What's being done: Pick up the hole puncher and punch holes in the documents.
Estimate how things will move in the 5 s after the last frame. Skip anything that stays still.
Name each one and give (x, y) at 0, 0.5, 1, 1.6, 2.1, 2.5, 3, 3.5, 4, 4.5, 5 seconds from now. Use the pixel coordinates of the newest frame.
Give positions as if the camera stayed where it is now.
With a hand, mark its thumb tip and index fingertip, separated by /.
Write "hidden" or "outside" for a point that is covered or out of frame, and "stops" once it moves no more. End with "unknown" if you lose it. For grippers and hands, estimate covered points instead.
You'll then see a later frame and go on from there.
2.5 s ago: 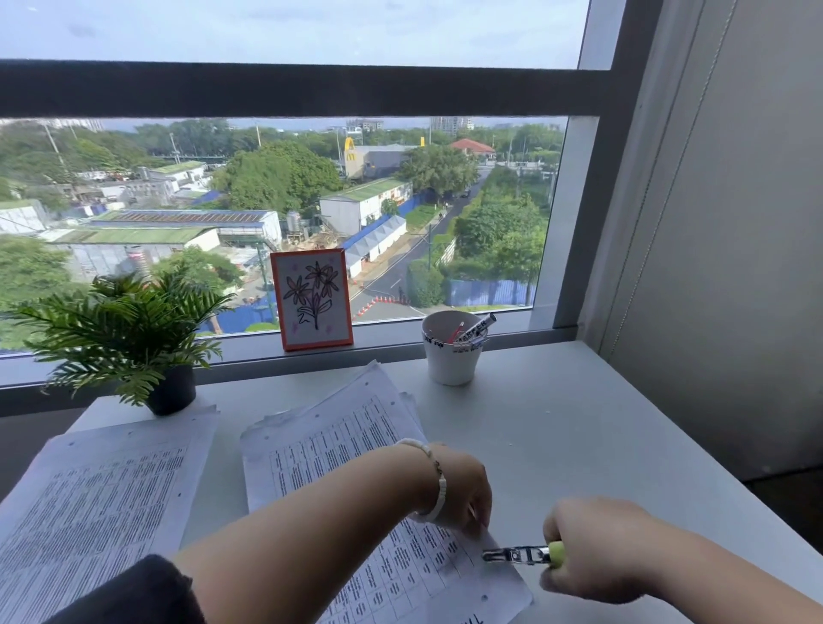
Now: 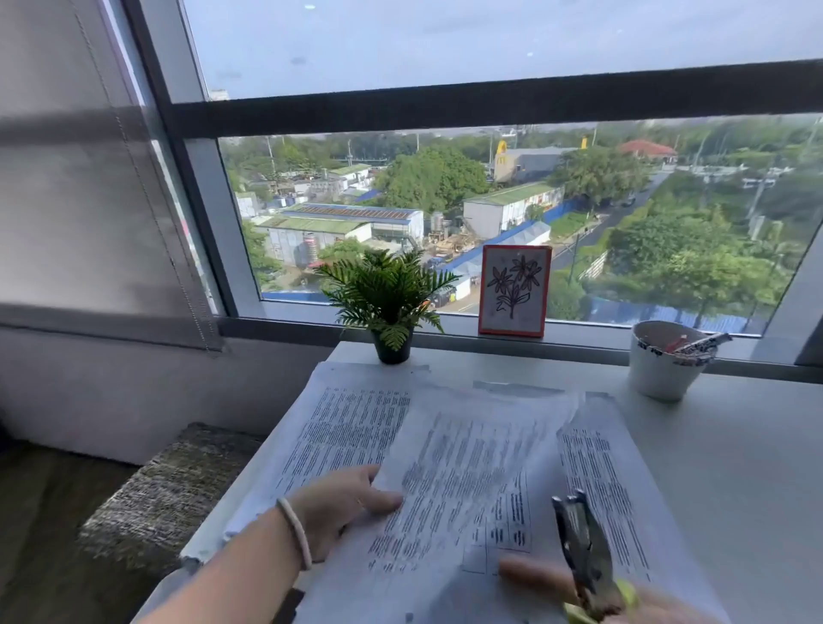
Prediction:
hole puncher with green handles: hidden (399, 491) (400, 492) (414, 419) (423, 385) (437, 411) (431, 435) (642, 468) (641, 487) stops
document marked TASKLIST: hidden (332, 450) (332, 461) (343, 454) (352, 445) (352, 450) (344, 439) stops
document marked HR: (611, 502) (611, 502) (611, 502) (611, 502) (611, 502) (611, 502) (611, 502) (611, 502) (599, 518) (609, 520) (601, 518)

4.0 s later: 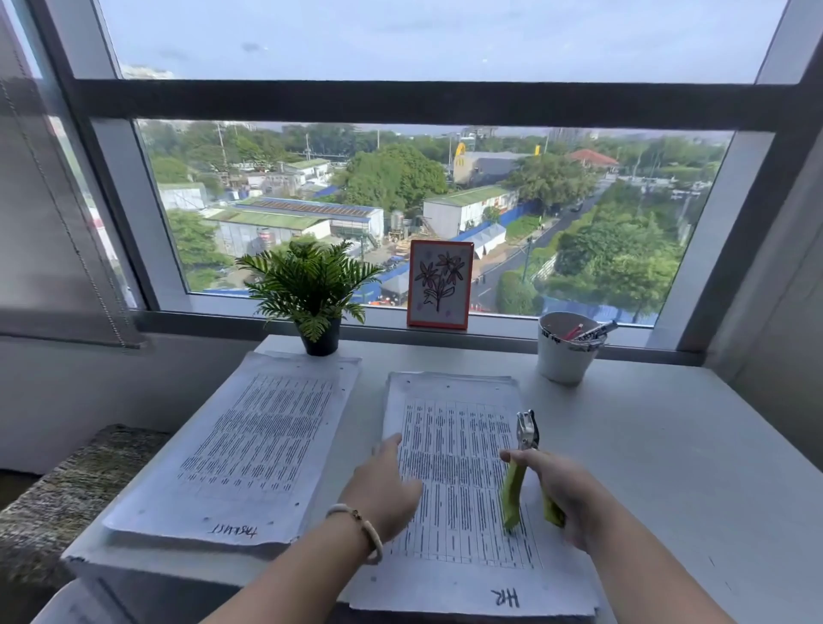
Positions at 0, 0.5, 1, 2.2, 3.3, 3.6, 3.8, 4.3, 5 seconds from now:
hole puncher with green handles: (527, 457) (530, 458) (531, 459) (625, 442) (579, 432) (583, 428) (579, 440) (585, 436) (626, 418)
document marked HR: (460, 479) (469, 479) (464, 477) (491, 455) (476, 475) (473, 474) (473, 477) (491, 487) (493, 479)
left hand: (413, 475)/(400, 427) (423, 466)/(410, 414) (420, 444)/(407, 445) (445, 452)/(447, 451) (440, 435)/(451, 452) (430, 466)/(439, 460) (434, 461)/(437, 456) (457, 454)/(446, 461) (453, 447)/(435, 444)
right hand: (508, 452)/(495, 459) (508, 453)/(495, 463) (510, 453)/(494, 460) (610, 441)/(593, 442) (566, 443)/(554, 445) (572, 438)/(553, 433) (572, 451)/(549, 445) (580, 448)/(556, 446) (603, 412)/(597, 412)

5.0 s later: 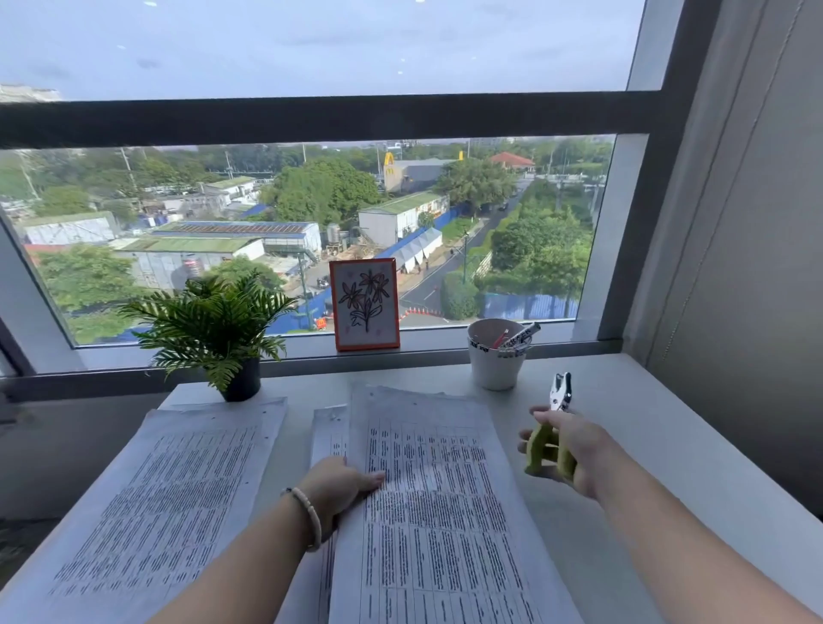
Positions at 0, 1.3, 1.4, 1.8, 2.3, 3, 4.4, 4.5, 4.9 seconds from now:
hole puncher with green handles: (556, 422) (496, 421) (501, 419) (549, 436) (544, 447) (544, 446) (528, 439) stops
document marked HR: (435, 512) (424, 508) (421, 506) (422, 506) (425, 511) (437, 520) (438, 532) stops
left hand: (389, 486)/(370, 485) (382, 491)/(386, 495) (378, 489)/(379, 493) (382, 480)/(383, 487) (382, 486)/(382, 487) (394, 492)/(400, 492) (398, 449)/(362, 379) (431, 437)/(417, 360) (490, 438)/(487, 381)
right hand: (534, 419)/(529, 420) (484, 436)/(468, 441) (488, 435)/(475, 439) (566, 456)/(560, 459) (559, 467)/(547, 473) (539, 481)/(562, 478) (522, 445)/(545, 456) (518, 444)/(541, 454) (517, 437)/(530, 436)

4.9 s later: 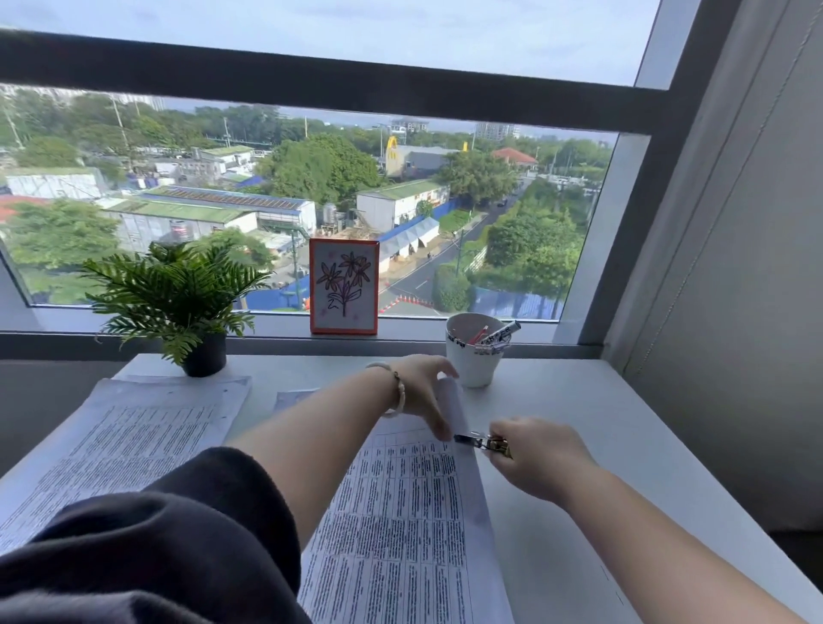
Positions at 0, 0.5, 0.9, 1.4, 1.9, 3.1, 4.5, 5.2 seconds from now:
hole puncher with green handles: (490, 444) (487, 468) (512, 458) (479, 479) (497, 482) (495, 517) (546, 519) (546, 537)
document marked HR: (392, 528) (384, 533) (381, 538) (384, 541) (377, 548) (385, 549) (374, 512) (372, 531)
left hand: (453, 437)/(458, 378) (444, 441)/(436, 416) (437, 438)/(430, 413) (435, 434)/(456, 373) (459, 482)/(453, 461) (455, 501)/(456, 485) (435, 451)/(420, 442) (456, 521)/(460, 502)
right hand: (482, 438)/(496, 437) (483, 462)/(494, 460) (493, 479)/(498, 488) (466, 516)/(459, 513) (480, 514)/(479, 514) (510, 518)/(514, 515) (535, 559)/(519, 555) (565, 555)/(566, 559)

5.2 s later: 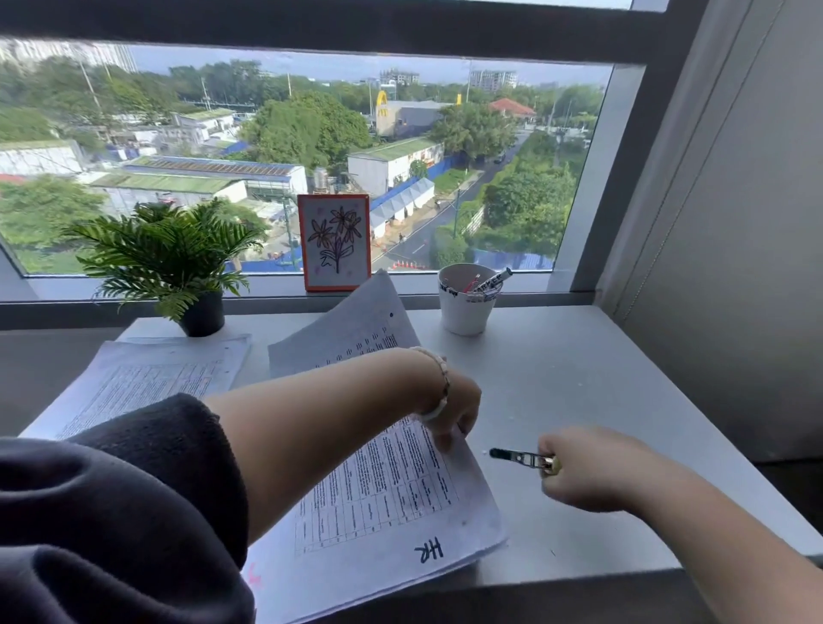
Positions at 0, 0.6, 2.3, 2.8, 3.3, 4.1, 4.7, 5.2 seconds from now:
hole puncher with green handles: (534, 461) (502, 476) (503, 490) (382, 499) (238, 511) (173, 460) (409, 389) (406, 420)
document marked HR: (373, 463) (380, 474) (379, 464) (270, 465) (128, 465) (134, 440) (113, 438) (113, 438)
document marked with red 2-4: (267, 579) (267, 579) (267, 579) (267, 579) (267, 579) (267, 579) (267, 579) (318, 451)
left hand: (451, 450)/(455, 435) (454, 454)/(455, 439) (476, 470)/(477, 443) (355, 415)/(328, 337) outside/(56, 501) (5, 482)/outside (259, 417)/(250, 412) (291, 421)/(275, 415)
right hand: (551, 474)/(552, 478) (533, 474)/(530, 477) (487, 530)/(455, 522) unknown

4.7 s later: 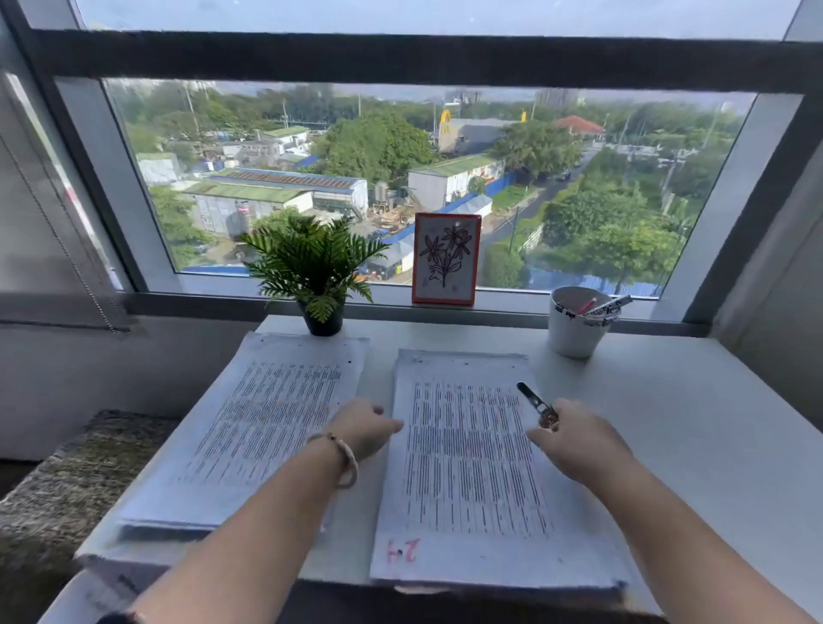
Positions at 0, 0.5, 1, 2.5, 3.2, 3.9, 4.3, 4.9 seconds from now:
hole puncher with green handles: (544, 412) (536, 442) (545, 440) (659, 328) (653, 389) (640, 416) (647, 432) (642, 438)
document marked with red 2-4: (473, 450) (474, 459) (477, 457) (549, 327) (524, 435) (535, 469) (532, 481) (534, 483)
left hand: (401, 421)/(385, 416) (423, 429)/(405, 421) (426, 437)/(416, 438) (507, 312)/(506, 307) (484, 401)/(476, 408) (494, 429)/(491, 431) (497, 434)/(492, 437) (499, 439)/(490, 442)
right hand: (531, 430)/(551, 435) (522, 458)/(545, 449) (530, 456)/(549, 454) (614, 330)/(625, 347) (620, 393)/(676, 420) (611, 436)/(670, 451) (612, 435)/(671, 463) (621, 413)/(659, 465)

